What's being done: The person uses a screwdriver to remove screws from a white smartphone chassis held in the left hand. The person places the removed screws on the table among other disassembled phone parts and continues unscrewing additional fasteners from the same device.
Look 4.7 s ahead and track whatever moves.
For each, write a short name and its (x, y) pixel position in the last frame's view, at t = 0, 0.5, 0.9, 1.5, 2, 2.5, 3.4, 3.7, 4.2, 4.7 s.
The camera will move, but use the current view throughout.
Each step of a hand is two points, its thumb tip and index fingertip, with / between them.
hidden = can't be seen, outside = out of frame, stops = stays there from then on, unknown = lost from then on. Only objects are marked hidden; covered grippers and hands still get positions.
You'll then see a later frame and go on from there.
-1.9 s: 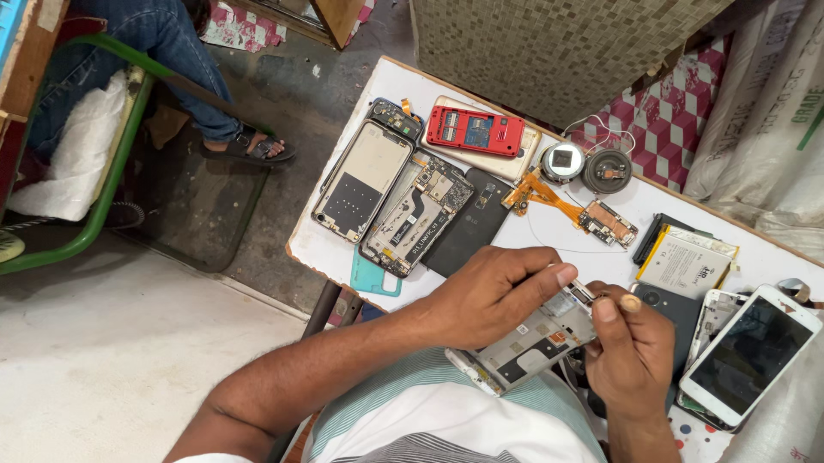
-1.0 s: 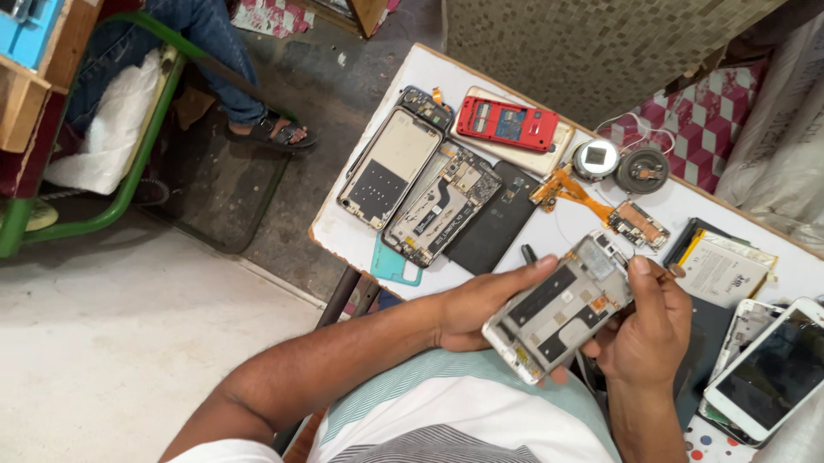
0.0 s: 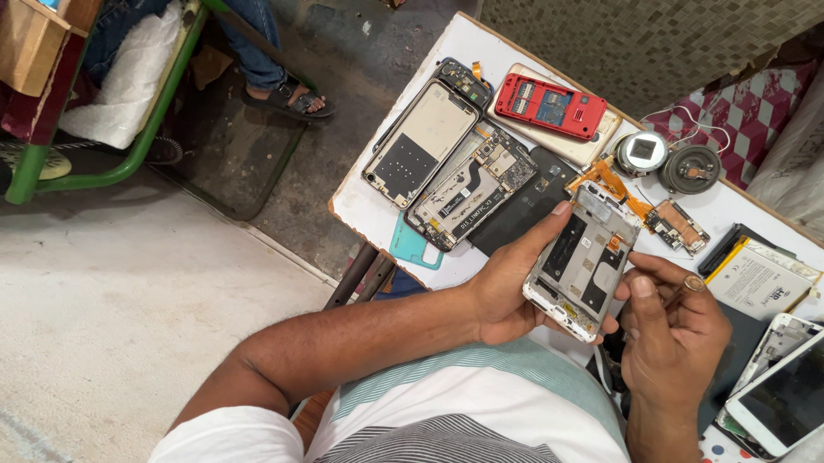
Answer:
white smartphone chassis: (585, 261) (589, 265) (592, 267) (584, 261) (579, 253) (574, 254) (566, 257) (564, 253) (571, 250) (573, 251)
copper-colored precision screwdriver: (680, 291) (683, 291) (685, 295) (665, 338) (607, 339) (626, 339) (708, 332) (698, 328) (616, 342) (638, 349)
left hand: (555, 205)/(620, 248) (564, 207)/(628, 260) (566, 208)/(631, 261) (561, 206)/(615, 246) (587, 226)/(583, 238) (586, 230)/(577, 232) (551, 210)/(593, 248) (548, 206)/(586, 245) (575, 223)/(584, 241) (564, 216)/(590, 234)
right hand: (641, 280)/(645, 258) (644, 282)/(646, 270) (647, 284)/(649, 272) (607, 314)/(624, 307) (580, 323)/(591, 313) (585, 329)/(593, 310) (670, 326)/(660, 312) (657, 322)/(652, 303) (573, 330)/(583, 303) (612, 335)/(623, 328)

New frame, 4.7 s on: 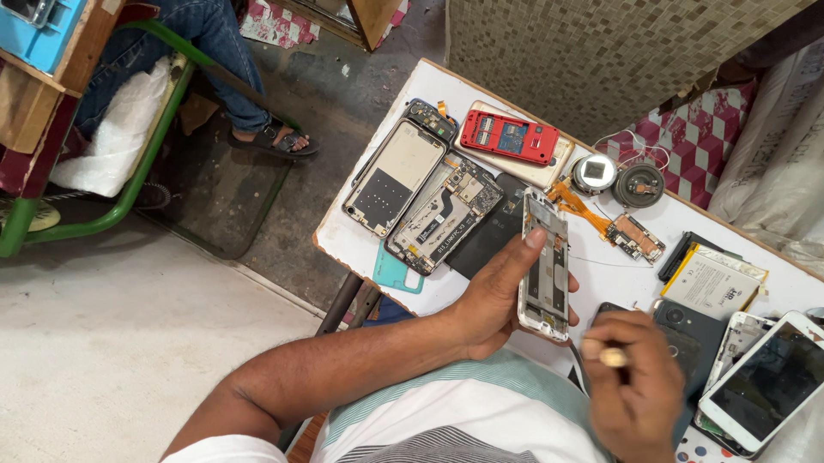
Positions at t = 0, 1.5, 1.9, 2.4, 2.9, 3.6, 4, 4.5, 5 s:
white smartphone chassis: (545, 266) (540, 265) (535, 265) (538, 269) (538, 265) (538, 266) (536, 268) (528, 264) (528, 262)
copper-colored precision screwdriver: (612, 356) (601, 394) (574, 394) (592, 404) (641, 425) (617, 419) (619, 420) (617, 412) (605, 388)
left hand: (531, 234)/(561, 248) (531, 240)/(548, 246) (537, 249)/(544, 250) (525, 243)/(554, 256) (519, 245)/(566, 270) (526, 252)/(556, 241) (523, 258)/(549, 225) (536, 273)/(540, 217) (502, 235)/(548, 240)
right hand: (587, 344)/(597, 336) (567, 348)/(594, 340) (553, 336)/(570, 331) (567, 346)/(585, 342) (630, 426)/(612, 392) (576, 382)/(591, 369) (580, 390)/(592, 373) (580, 362)/(589, 365) (567, 360)/(581, 349)

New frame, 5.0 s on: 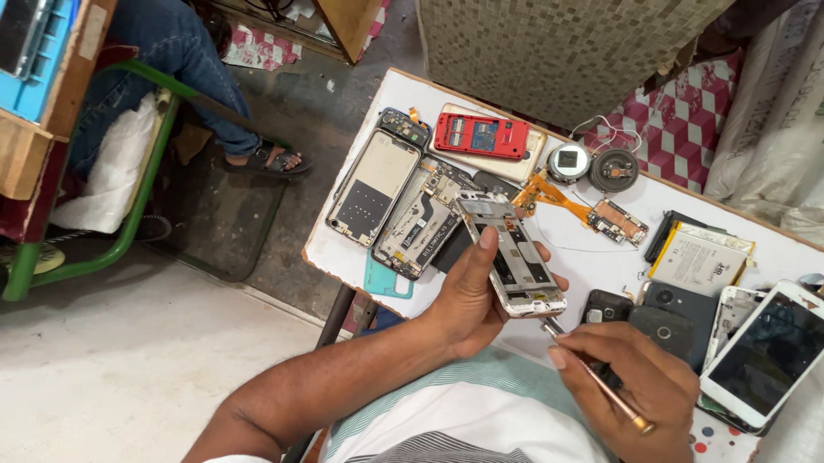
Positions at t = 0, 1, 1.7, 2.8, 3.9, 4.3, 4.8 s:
white smartphone chassis: (511, 256) (519, 260) (506, 257) (507, 259) (520, 266) (527, 255) (531, 258)
copper-colored precision screwdriver: (596, 377) (604, 387) (605, 376) (686, 374) (750, 376) (635, 385) (630, 379)
left hand: (480, 233)/(531, 231) (493, 245)/(547, 262) (498, 265)/(521, 209) (469, 243)/(527, 218) (467, 225)/(560, 245) (472, 215)/(557, 247) (479, 219)/(557, 241)
right hand: (557, 352)/(570, 339) (560, 359)/(574, 345) (560, 353)/(567, 335) (645, 332)/(647, 336) (737, 350)/(711, 343) (614, 371)/(603, 340) (613, 356)/(604, 327)

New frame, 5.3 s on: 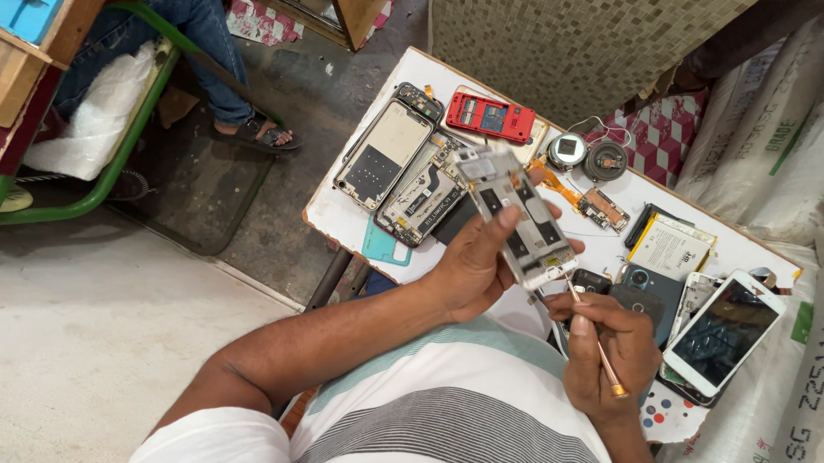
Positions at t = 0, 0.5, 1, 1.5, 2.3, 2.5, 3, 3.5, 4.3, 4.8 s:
white smartphone chassis: (515, 216) (519, 212) (521, 219) (527, 228) (546, 237) (559, 248) (570, 258) (560, 246) (542, 244) (552, 247)
copper-colored precision screwdriver: (594, 334) (595, 344) (618, 346) (609, 343) (606, 340) (607, 342) (627, 304) (627, 311) (614, 305) (613, 296)
left hand: (507, 204)/(557, 211) (513, 208)/(573, 203) (456, 185)/(570, 215) (470, 189)/(566, 226) (519, 228)/(578, 220) (556, 269)/(577, 228) (568, 301)/(574, 238) (568, 298)/(544, 207) (560, 277)/(537, 225) (564, 294)/(541, 227)
right hand: (586, 318)/(590, 308) (587, 326)/(590, 314) (605, 329)/(611, 315) (598, 322)/(600, 307) (592, 320)/(593, 307) (595, 323)/(594, 306) (596, 284)/(601, 268) (593, 283)/(595, 273) (597, 281)/(603, 278) (586, 278)/(593, 259)

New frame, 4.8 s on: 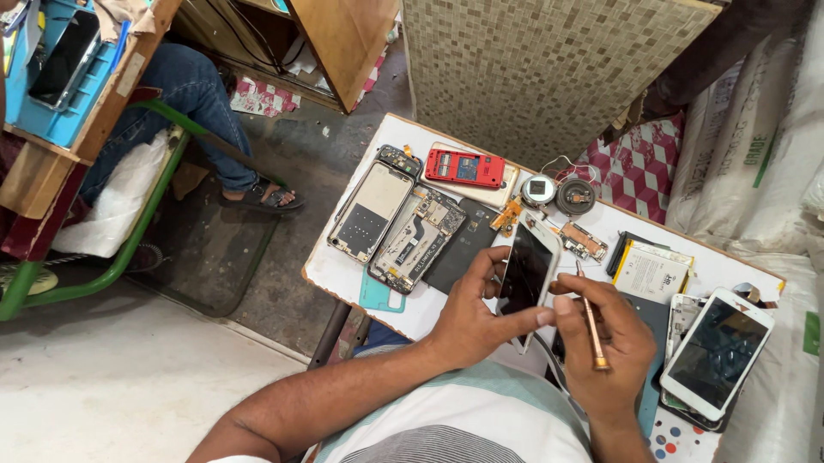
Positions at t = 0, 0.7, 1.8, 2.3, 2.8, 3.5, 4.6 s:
white smartphone chassis: (529, 275) (516, 269) (515, 281) (540, 304) (535, 291) (533, 306) (491, 272)
copper-colored precision screwdriver: (590, 318) (586, 327) (696, 370) (614, 334) (594, 336) (596, 330) (603, 323)
left hand: (544, 320)/(519, 258) (527, 294)/(514, 250) (477, 261)/(538, 283) (528, 334)/(544, 275) (537, 344)/(529, 258) (509, 303)/(548, 302) (456, 256)/(518, 264)
right hand: (563, 302)/(568, 283) (565, 308)/(574, 305) (673, 338)/(681, 339) (584, 309)/(590, 304) (564, 314)/(567, 306) (575, 311)/(577, 306) (583, 311)/(573, 305)

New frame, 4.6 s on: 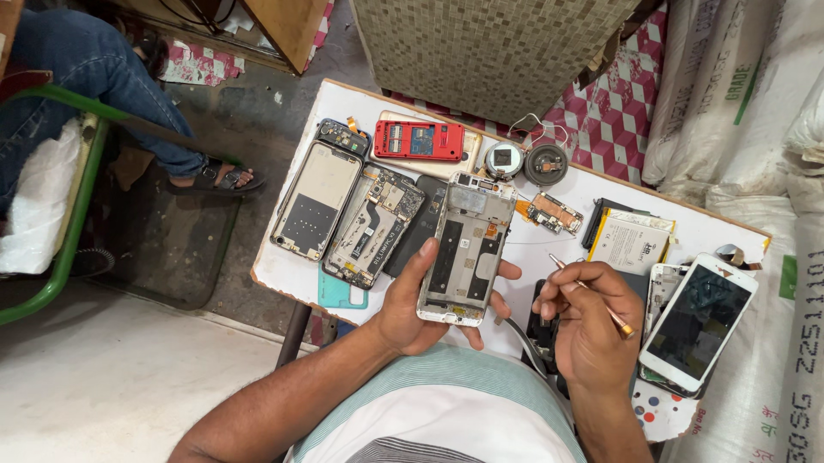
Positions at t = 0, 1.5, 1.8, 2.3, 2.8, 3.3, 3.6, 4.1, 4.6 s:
white smartphone chassis: (466, 251) (507, 276) (513, 286) (511, 282) (511, 285) (490, 274) (484, 273) (491, 274) (472, 266)
copper-colored precision screwdriver: (592, 296) (605, 316) (583, 314) (577, 317) (571, 323) (586, 345) (594, 339) (610, 321) hidden
left hand: (424, 238)/(497, 237) (462, 257)/(533, 272) (476, 273)/(526, 300) (471, 268)/(526, 293) (468, 270)/(524, 297) (444, 249)/(525, 263) (435, 243)/(519, 258) (444, 243)/(525, 261) (425, 236)/(498, 253)
right hand: (571, 283)/(560, 277) (565, 286)/(576, 274) (547, 291)/(560, 271) (539, 296)/(555, 288) (537, 299)/(549, 287) (570, 326)/(583, 311) (579, 321)/(575, 302) (590, 310)/(582, 291) (616, 322)/(616, 325)

